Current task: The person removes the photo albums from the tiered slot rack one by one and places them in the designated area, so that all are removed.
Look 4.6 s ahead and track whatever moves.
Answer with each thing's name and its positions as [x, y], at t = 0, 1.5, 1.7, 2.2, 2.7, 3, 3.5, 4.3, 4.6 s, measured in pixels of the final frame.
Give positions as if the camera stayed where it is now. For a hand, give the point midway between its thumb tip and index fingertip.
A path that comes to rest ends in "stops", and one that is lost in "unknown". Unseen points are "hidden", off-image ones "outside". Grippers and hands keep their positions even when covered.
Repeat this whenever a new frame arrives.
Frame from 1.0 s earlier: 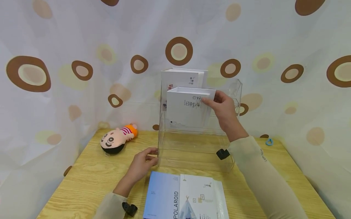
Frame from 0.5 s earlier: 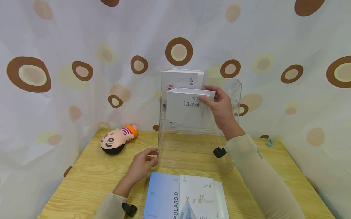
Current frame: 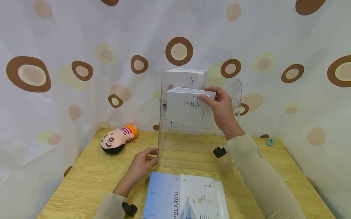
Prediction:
white photo album with Chinese lettering: [190, 110] [191, 107] [191, 107] [198, 106] [199, 110] [201, 113] [209, 122] [222, 139] [230, 149]
right hand: [205, 93] [207, 89] [208, 88] [215, 87] [216, 90] [218, 93] [227, 102] [244, 119] [252, 130]

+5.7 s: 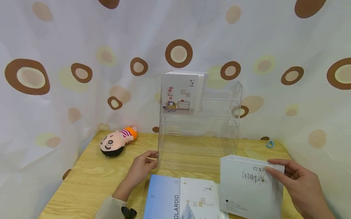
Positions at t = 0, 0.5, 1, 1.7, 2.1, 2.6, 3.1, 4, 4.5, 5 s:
white photo album with Chinese lettering: [251, 189] [258, 197] [258, 198] [254, 200] [252, 201] [247, 203] [245, 206] stops
right hand: [266, 162] [270, 168] [267, 171] [262, 176] [259, 178] [252, 179] [249, 183] stops

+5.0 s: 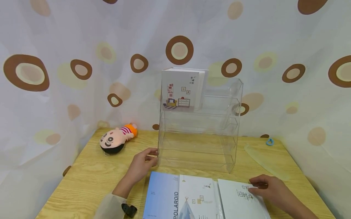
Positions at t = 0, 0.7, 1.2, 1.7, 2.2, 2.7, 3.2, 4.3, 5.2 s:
right hand: [249, 181] [244, 171] [232, 161] [224, 140] [221, 122] [213, 104] [209, 91] [201, 72] [199, 72]

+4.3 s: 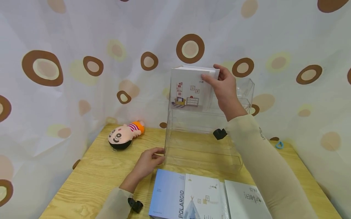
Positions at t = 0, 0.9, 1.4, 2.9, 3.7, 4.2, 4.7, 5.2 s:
white photo album with room illustration: [193, 89] [194, 89] [194, 88] [204, 83] [215, 88] [219, 95] [229, 105] [241, 122]
right hand: [211, 71] [210, 71] [211, 69] [223, 64] [234, 67] [240, 74] [251, 84] [264, 101]

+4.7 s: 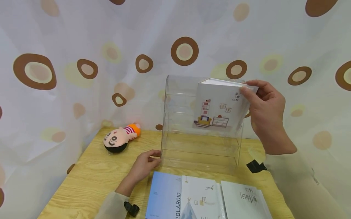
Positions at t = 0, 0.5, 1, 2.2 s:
white photo album with room illustration: [223, 106] [235, 123] [251, 136] [289, 171]
right hand: [244, 85] [256, 102] [274, 116] [311, 148]

